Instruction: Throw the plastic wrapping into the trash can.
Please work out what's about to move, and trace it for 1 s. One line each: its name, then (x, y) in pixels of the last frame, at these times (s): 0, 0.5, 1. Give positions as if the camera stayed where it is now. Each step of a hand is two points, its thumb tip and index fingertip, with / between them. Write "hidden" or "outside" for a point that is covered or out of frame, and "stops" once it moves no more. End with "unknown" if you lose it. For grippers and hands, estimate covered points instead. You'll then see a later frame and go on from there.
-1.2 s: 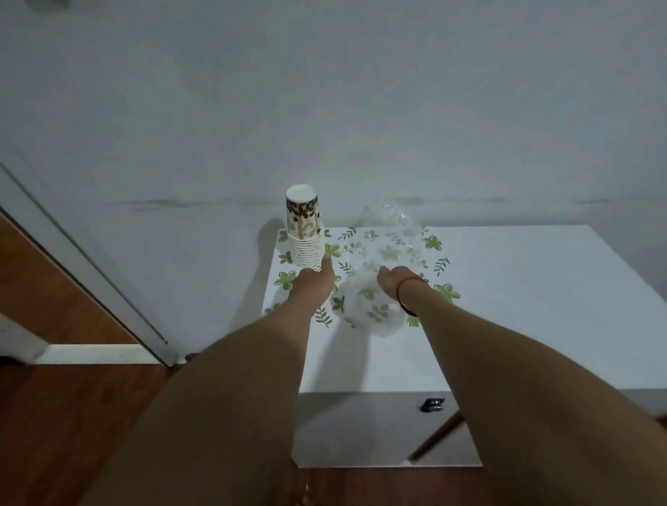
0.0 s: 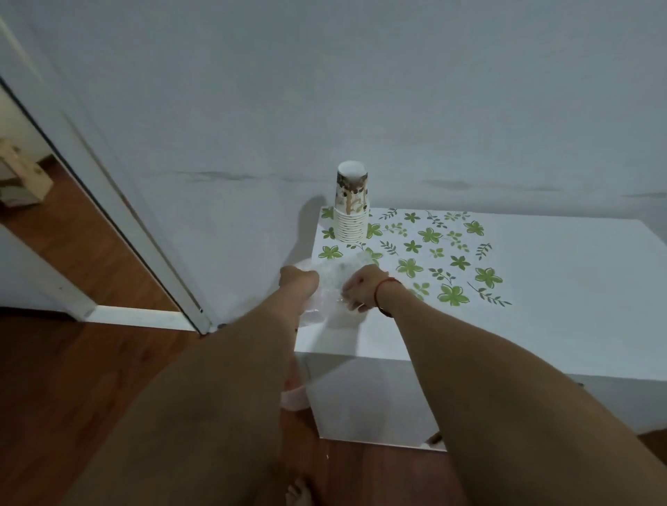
clear plastic wrapping: (332, 282) (238, 276) (277, 340)
right hand: (345, 297)/(345, 292) (248, 276)/(250, 283) (279, 346)/(287, 346)

